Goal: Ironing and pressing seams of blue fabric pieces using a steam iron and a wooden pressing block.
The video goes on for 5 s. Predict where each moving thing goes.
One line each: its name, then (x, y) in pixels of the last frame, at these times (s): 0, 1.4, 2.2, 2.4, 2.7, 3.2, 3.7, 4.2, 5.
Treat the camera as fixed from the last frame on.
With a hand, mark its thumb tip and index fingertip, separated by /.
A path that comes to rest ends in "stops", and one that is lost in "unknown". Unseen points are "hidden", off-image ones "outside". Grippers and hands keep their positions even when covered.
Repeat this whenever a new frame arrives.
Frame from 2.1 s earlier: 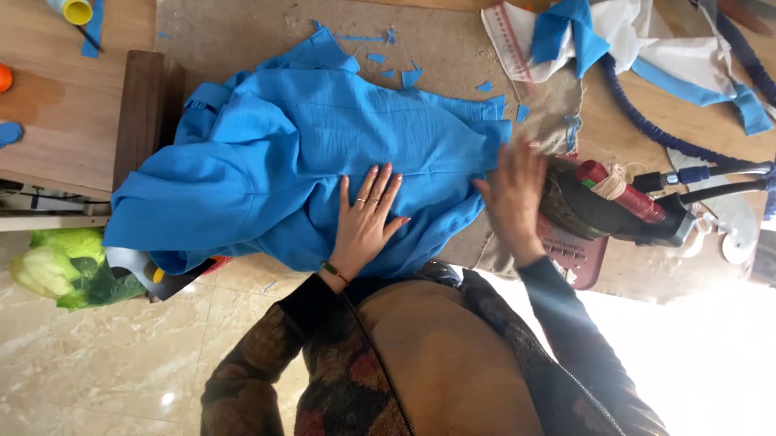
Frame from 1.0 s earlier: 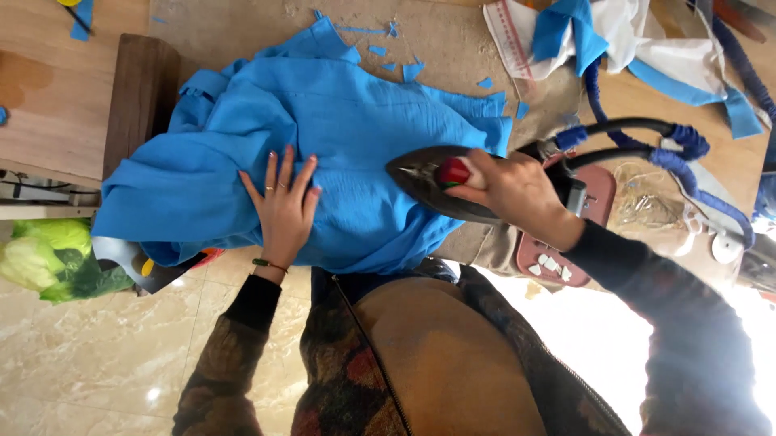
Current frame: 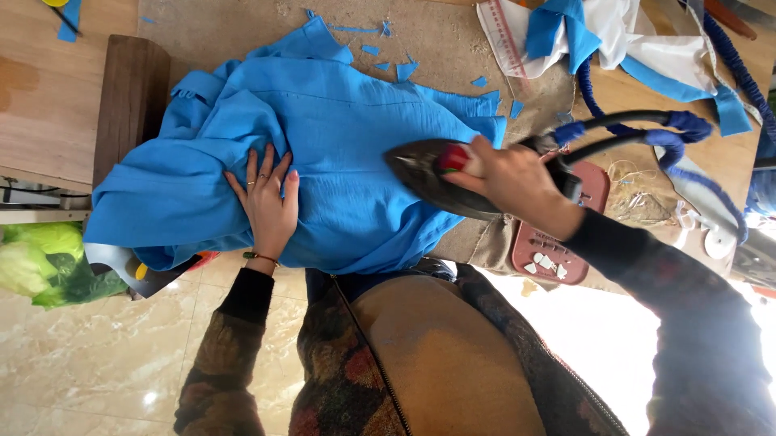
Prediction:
steam iron with red handle: (473, 178) (530, 191) (611, 206) (611, 206) (611, 206) (611, 206) (611, 206) (595, 197) (423, 165)
left hand: (291, 173)/(289, 155) (289, 164)/(291, 151) (275, 145)/(270, 150) (200, 103)/(196, 119) (278, 133)/(263, 116) (333, 141)/(331, 107) (327, 141)/(313, 99) (323, 178)/(309, 136) (308, 172)/(303, 133)
right hand: (446, 182)/(474, 157) (516, 196)/(540, 170) (529, 146)/(540, 120) (467, 117)/(476, 97) (467, 110)/(458, 94) (441, 175)/(449, 134) (477, 185)/(494, 140) (582, 176)/(585, 155) (381, 161)/(398, 129)

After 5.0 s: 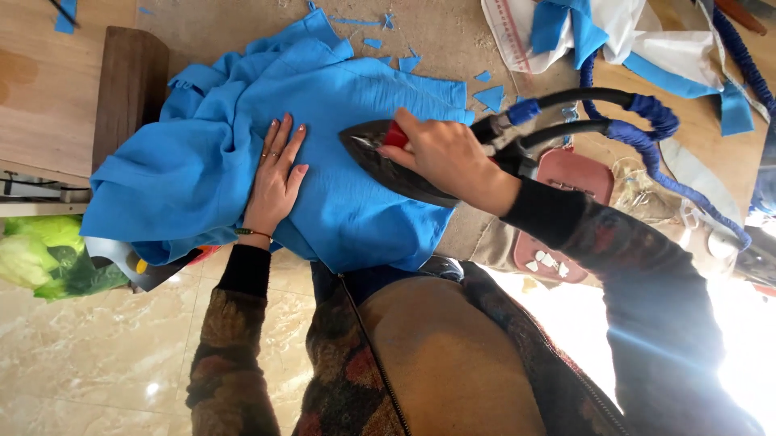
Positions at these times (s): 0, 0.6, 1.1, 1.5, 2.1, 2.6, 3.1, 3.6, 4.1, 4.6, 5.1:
blue fabric garment: (285, 150) (291, 146) (292, 144) (294, 146) (335, 76) (351, 78) (331, 60) (343, 61) (347, 75) stops
steam iron with red handle: (424, 160) (524, 185) (592, 198) (600, 201) (600, 201) (600, 201) (600, 201) (600, 201) (592, 196) (532, 165) (377, 174)
wooden pressing block: (130, 94) (130, 94) (130, 94) (130, 94) (130, 94) (130, 94) (130, 94) (130, 94) (130, 94) (130, 94) (118, 109)
left hand: (307, 165)/(303, 125) (310, 162)/(301, 122) (291, 209)/(272, 194) (223, 211)/(215, 208) outside (287, 198)/(279, 199) (206, 181)/(224, 163) (239, 160)/(243, 171) (268, 192)/(259, 195) (143, 166)/(97, 161) (157, 137)/(96, 128)
right hand: (382, 155)/(400, 123) (496, 178)/(512, 158) (575, 171)/(594, 161) (421, 128)/(430, 91) (485, 61)/(492, 50) (464, 124)/(470, 114) (447, 92)/(447, 93) (474, 110)/(482, 109) (573, 173)/(607, 138) (521, 156)/(540, 141) (328, 198)/(358, 163)

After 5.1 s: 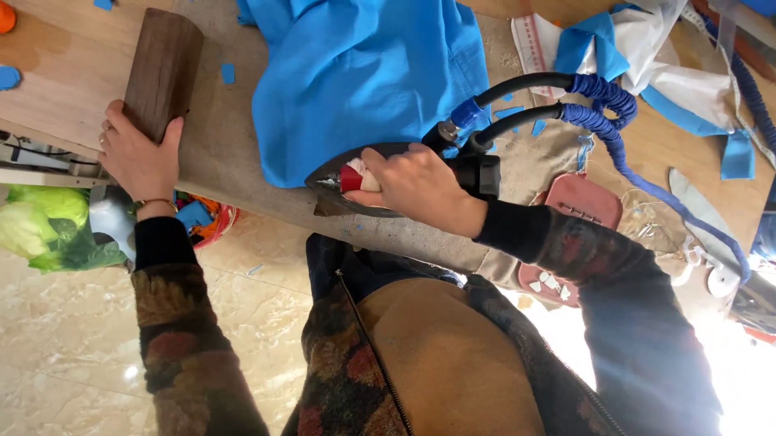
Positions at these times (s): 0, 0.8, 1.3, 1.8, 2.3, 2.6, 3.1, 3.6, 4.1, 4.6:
blue fabric garment: (366, 75) (366, 75) (366, 75) (366, 75) (366, 75) (366, 75) (366, 75) (366, 75) (385, 78) (364, 79)
steam iron with red handle: (398, 179) (462, 177) (410, 179) (513, 174) (584, 217) (596, 223) (608, 223) (611, 227) (611, 227) (606, 220)
wooden pressing block: (159, 91) (159, 93) (164, 95) (139, 86) (438, 155) (451, 154) (388, 130) (182, 124) stops
left hand: (180, 120)/(123, 106) (180, 117)/(122, 105) (180, 118)/(115, 100) (168, 117)/(99, 110) (426, 190)/(414, 135) (436, 190)/(439, 135) (379, 171)/(354, 116) (202, 142)/(139, 128) (301, 122)/(297, 131) (226, 146)/(205, 134)
right hand: (347, 198)/(380, 166) (425, 191)/(452, 151) (362, 195)/(391, 157) (496, 179)/(517, 148) (579, 214)/(576, 177) (595, 218)/(603, 202) (595, 201)/(597, 166) (518, 131)/(509, 118) (492, 105)/(497, 82) (585, 228)/(565, 180)

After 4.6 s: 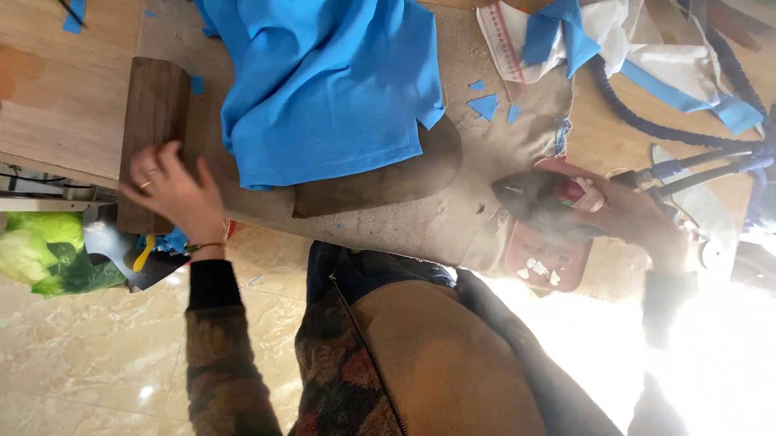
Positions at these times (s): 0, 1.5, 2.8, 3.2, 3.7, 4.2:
blue fabric garment: (330, 82) (330, 82) (330, 82) (337, 80) (374, 67) (371, 63)
steam iron with red handle: (582, 202) (478, 178) (597, 211) stops
wooden pressing block: (153, 143) (176, 104) (188, 124) (146, 150) (146, 162) (146, 162)
left hand: (200, 158)/(176, 148) (215, 146)/(143, 119) (215, 158)/(154, 129) (174, 170)/(117, 146) (285, 164)/(270, 139) (261, 122)/(265, 114)
right hand: (560, 212)/(539, 165) (458, 175)/(486, 139) (471, 136)/(477, 109) (482, 89)/(499, 86) (481, 152)/(478, 115) (479, 137)/(469, 120)

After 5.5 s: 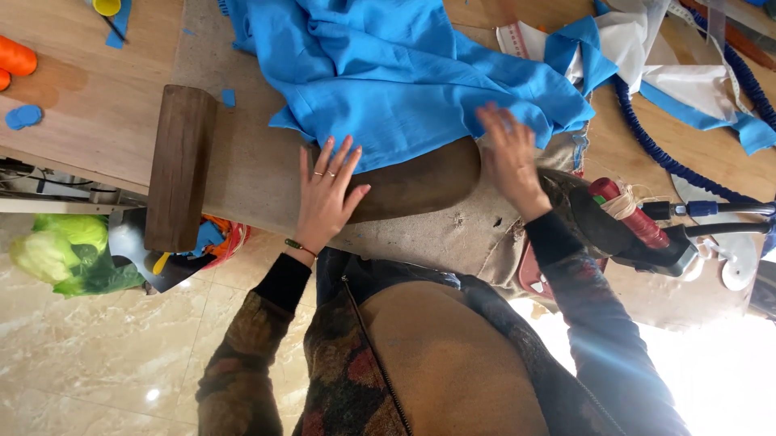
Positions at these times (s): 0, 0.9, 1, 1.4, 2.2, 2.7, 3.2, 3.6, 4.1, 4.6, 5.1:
blue fabric garment: (394, 75) (397, 83) (398, 82) (404, 95) (403, 96) (398, 91) stops
steam iron with red handle: (616, 224) (616, 224) (616, 224) (616, 224) (496, 192) (364, 185) (471, 186) (402, 188) (464, 180) (484, 184) (387, 185)
left hand: (371, 184)/(362, 149) (354, 200)/(347, 171) (361, 205)/(356, 173) (361, 215)/(357, 180) (339, 222)/(328, 187) (239, 169)/(233, 158) (206, 166)/(157, 146) (205, 165)/(158, 145) (204, 164)/(156, 145) (205, 165)/(155, 144) (197, 168)/(140, 157)
right hand: (488, 149)/(478, 108) (484, 146)/(488, 141) (507, 158)/(512, 156) (529, 177)/(545, 159) (473, 198)/(492, 171) (319, 197)/(345, 172) (449, 195)/(470, 164) (360, 202)/(390, 170) (439, 185)/(458, 152) (463, 194)/(487, 158) (340, 193)/(378, 170)

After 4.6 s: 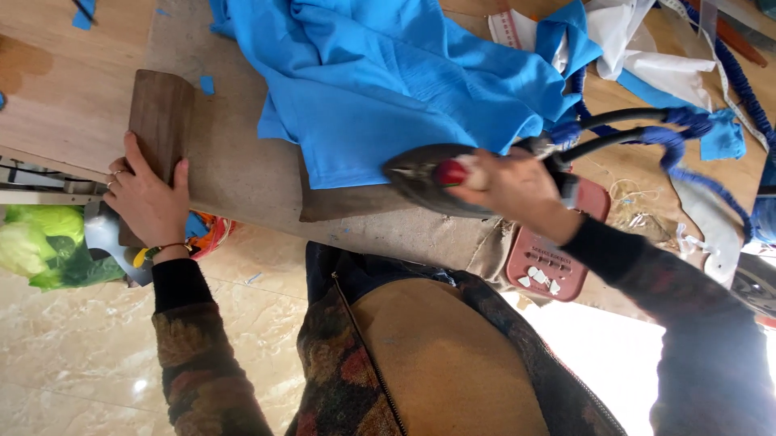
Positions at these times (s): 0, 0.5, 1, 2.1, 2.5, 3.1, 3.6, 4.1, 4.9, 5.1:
blue fabric garment: (386, 82) (386, 82) (386, 82) (386, 82) (386, 82) (386, 82) (381, 91) (375, 86) (364, 84) (364, 84)
steam iron with red handle: (473, 180) (373, 181) (459, 194) (593, 219) (598, 219) (593, 219) (587, 214) (470, 190) (407, 159) (412, 163)
wooden pressing block: (155, 151) (141, 156) (291, 162) (428, 174) (286, 148) (174, 155) (174, 155) (174, 155) (173, 145) (174, 144)
left hand: (183, 158)/(128, 136) (174, 161)/(111, 150) (306, 207)/(261, 165) (431, 199)/(453, 156) (295, 181)/(268, 136) (289, 141)/(269, 143) (243, 127)/(238, 145) (244, 144)/(228, 132) (195, 163)/(133, 148) (199, 166)/(141, 143)
right hand: (452, 190)/(476, 153) (325, 190)/(364, 165) (435, 207)/(458, 176) (595, 205)/(599, 200) (556, 192)/(575, 174) (528, 175)/(542, 148) (572, 217)/(577, 179) (434, 197)/(455, 163) (363, 158)/(395, 136) (368, 164)/(398, 146)

